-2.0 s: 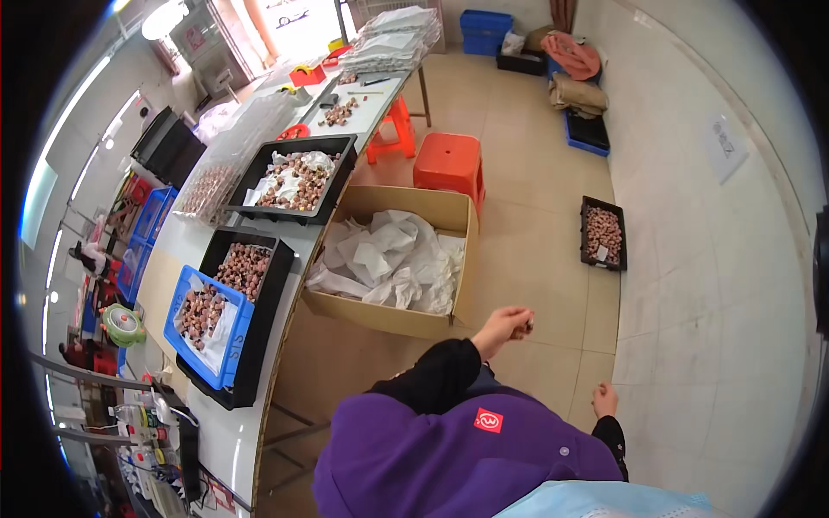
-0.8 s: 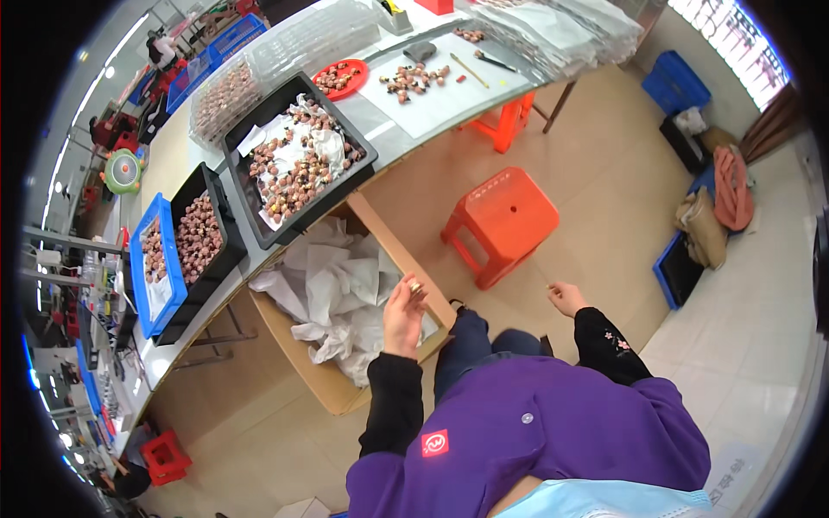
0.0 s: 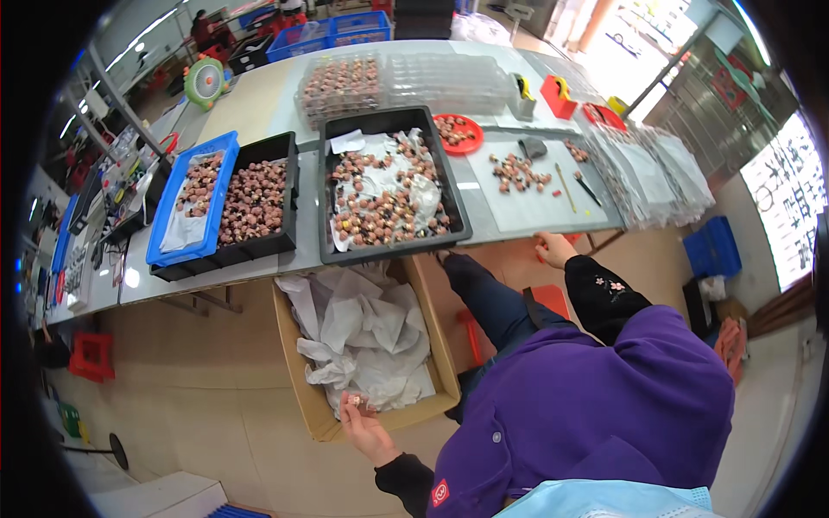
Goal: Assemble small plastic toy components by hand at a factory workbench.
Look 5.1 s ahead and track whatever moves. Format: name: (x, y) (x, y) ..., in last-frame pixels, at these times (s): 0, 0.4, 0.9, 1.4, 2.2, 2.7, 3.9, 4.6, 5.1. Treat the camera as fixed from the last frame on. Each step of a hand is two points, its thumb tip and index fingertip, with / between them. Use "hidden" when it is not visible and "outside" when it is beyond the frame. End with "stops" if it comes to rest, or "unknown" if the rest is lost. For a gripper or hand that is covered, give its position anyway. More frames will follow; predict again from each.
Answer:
pink-haired toy figurine: (356, 401) (467, 273) (518, 196) (543, 209) (558, 207) (548, 208) (544, 206) (540, 202) (538, 191)
gray cloth: (532, 148) (532, 148) (567, 164) (551, 214) (561, 215) (554, 218) (553, 217) (561, 149) (564, 153)
left hand: (346, 407)/(343, 395) (458, 272)/(458, 265) (515, 194)/(517, 191) (538, 204)/(537, 201) (557, 205)/(555, 201) (545, 204)/(545, 201) (539, 201)/(541, 198) (535, 198)/(537, 195) (531, 188)/(532, 184)
right hand: (539, 247)/(535, 237) (539, 175)/(524, 158) (578, 148)/(582, 150) (554, 207)/(552, 204) (561, 208)/(559, 205) (552, 207)/(550, 203) (554, 208)/(550, 203) (562, 154)/(561, 149) (548, 196)/(548, 184)

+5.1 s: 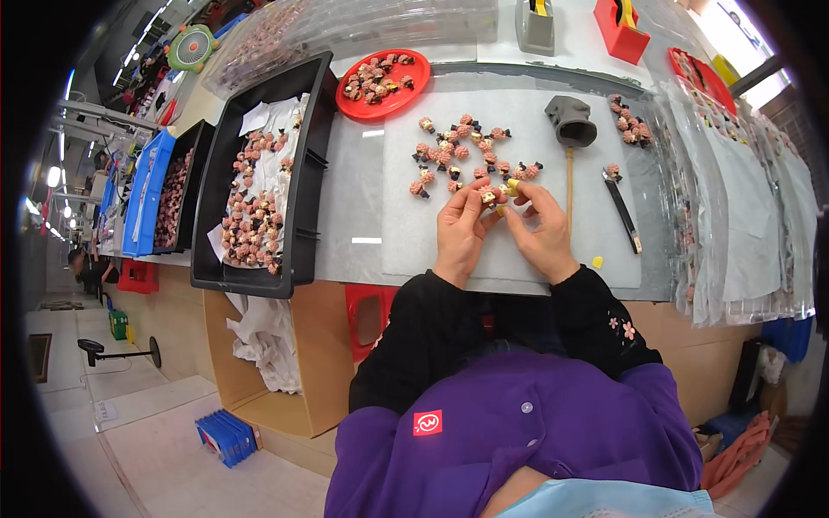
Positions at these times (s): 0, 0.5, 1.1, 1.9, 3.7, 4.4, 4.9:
pink-haired toy figurine: (491, 197) (496, 197) (495, 200) (501, 203) (506, 210) (502, 214) (449, 169)
left hand: (472, 192)/(486, 179) (480, 197)/(493, 184) (480, 194)/(493, 184) (486, 197)/(497, 187) (494, 202)/(505, 193) (492, 202)/(504, 194) (440, 162)/(454, 158)
right hand: (511, 210)/(517, 184) (511, 214)/(519, 183) (516, 210)/(524, 191) (515, 212)/(527, 191) (513, 214)/(526, 189) (513, 218)/(510, 202) (541, 201)/(537, 184)

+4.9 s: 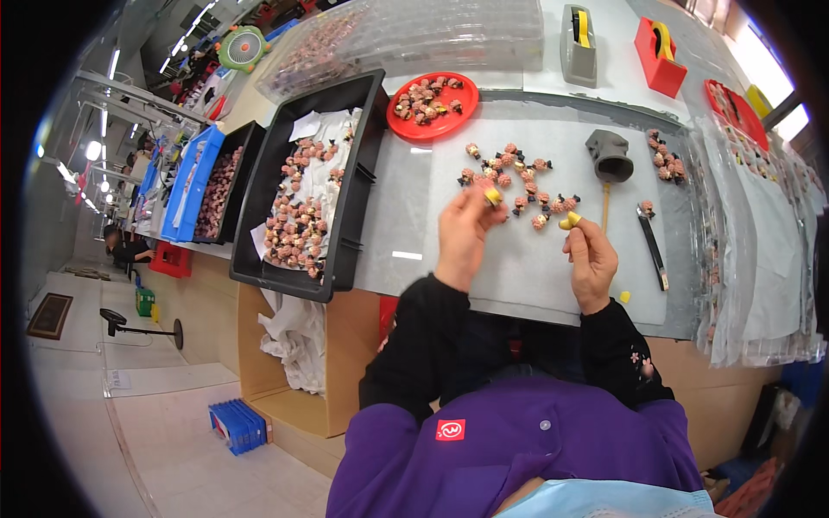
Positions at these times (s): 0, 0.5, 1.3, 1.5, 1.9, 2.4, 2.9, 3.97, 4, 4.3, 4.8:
pink-haired toy figurine: (491, 197) (425, 113) (438, 109) stops
pink-haired toy figurine: (459, 213) (459, 213) (462, 216) (505, 227) (539, 236) stops
left hand: (482, 189)/(496, 185) (416, 118)/(421, 116) (462, 216)/(457, 203) (498, 231)/(498, 212) (530, 234)/(533, 220) (526, 231)/(533, 220) (528, 233)/(534, 223) (543, 246)/(545, 227) (542, 246)/(544, 227) (539, 244)/(541, 229) (534, 241)/(536, 226)
right hand: (575, 233)/(573, 216) (559, 242)/(559, 230) (555, 245)/(553, 233) (551, 244)/(553, 231) (546, 251)/(551, 239) (548, 250)/(548, 230) (546, 254)/(562, 226) (555, 245)/(560, 228) (555, 245)/(560, 228) (561, 245)/(562, 228) (612, 292)/(617, 277)

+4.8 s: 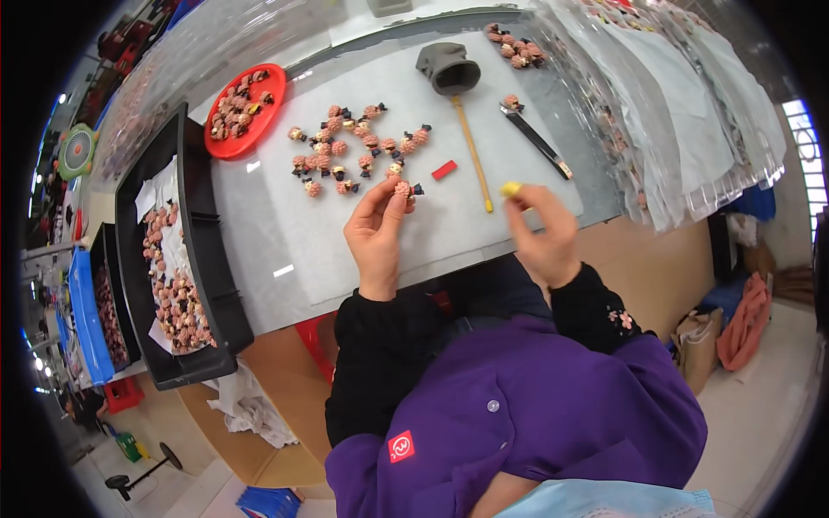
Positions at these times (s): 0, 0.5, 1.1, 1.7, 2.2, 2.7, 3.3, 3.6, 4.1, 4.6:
pink-haired toy figurine: (407, 190) (454, 205) (455, 208) hidden hidden (455, 208) stops
small yellow tape piece: (529, 206) (529, 206) (529, 202) (528, 205) (531, 200) (529, 189) (468, 209) (468, 204) (468, 201) (453, 202)
left hand: (402, 195)/(397, 177) (448, 210)/(446, 192) (452, 215)/(447, 196) unknown
right hand: (514, 208)/(513, 191) (542, 205)/(539, 182) (536, 220)/(521, 201) (540, 212)/(529, 183) (539, 204)/(536, 182) (533, 191)/(543, 167) (486, 214)/(480, 200) (482, 206)/(481, 175) (477, 209)/(476, 179) (473, 216)/(465, 201)

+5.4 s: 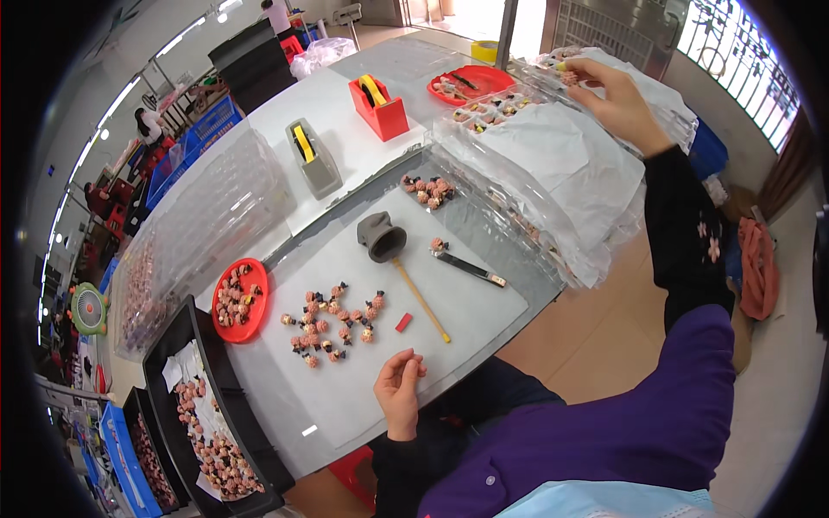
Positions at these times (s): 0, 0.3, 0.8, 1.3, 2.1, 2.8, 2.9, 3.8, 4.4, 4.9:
pink-haired toy figurine: (569, 78) (542, 123) (543, 124) (484, 131) (490, 129) hidden hidden hidden hidden hidden
pink-haired toy figurine: (377, 302) (377, 302) (377, 302) (377, 302) (377, 302) (377, 302) (377, 302) (406, 361) (402, 357) (402, 354)
left hand: (412, 363)/(410, 351) (407, 365)/(405, 355) (400, 366)/(399, 356) (402, 366)/(400, 355) (411, 360)/(411, 348) (405, 361)/(404, 349) (401, 361)/(399, 348) (396, 365)/(394, 351) (397, 365)/(389, 350) (398, 362)/(390, 344)
right hand: (573, 88)/(568, 68) (547, 127)/(540, 120) (546, 131)/(541, 123) (491, 140)/(492, 138) (492, 129)/(493, 122) (390, 295)/(371, 285) (388, 297)/(371, 285) (417, 355)/(410, 350) (417, 364)/(408, 333) (418, 357)/(410, 327)

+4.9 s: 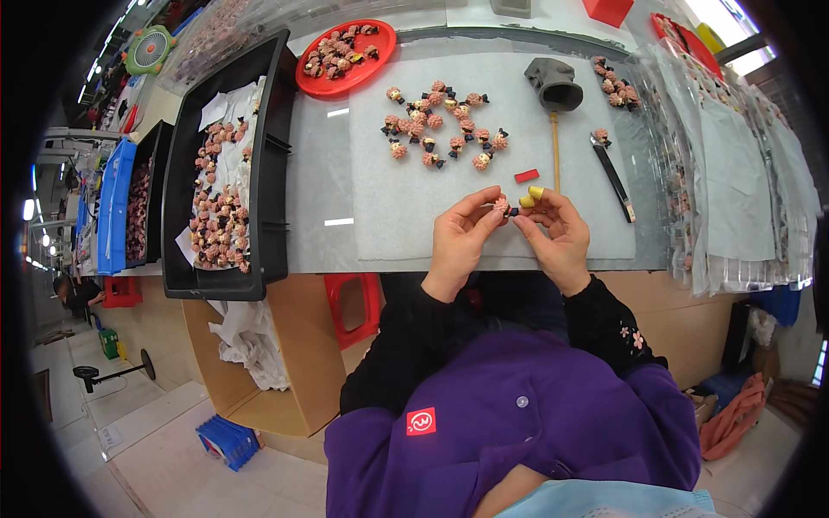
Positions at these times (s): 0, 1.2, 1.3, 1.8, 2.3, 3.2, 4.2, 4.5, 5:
pink-haired toy figurine: (505, 207) (497, 206) (497, 205) (514, 209) (512, 208) (489, 197) stops
small red block: (526, 175) (502, 192) (502, 196) (509, 203) (507, 204) (514, 181) stops
black craft knife: (613, 179) (613, 179) (613, 179) (613, 179) (613, 179) (613, 179) (563, 204) (562, 198) (563, 196)
left hand: (499, 212)/(500, 189) (500, 213)/(496, 194) (499, 212)/(495, 194) (505, 220)/(508, 207) (503, 219)/(507, 206) (483, 203)/(482, 183) (486, 206)/(485, 185) stops
right hand: (520, 222)/(535, 188) (511, 201)/(513, 192) (512, 205)/(514, 196) (521, 205)/(520, 199) (519, 202)/(517, 197) (567, 158)/(574, 146) (523, 204)/(522, 188) (521, 205)/(518, 189) (523, 205)/(523, 195)

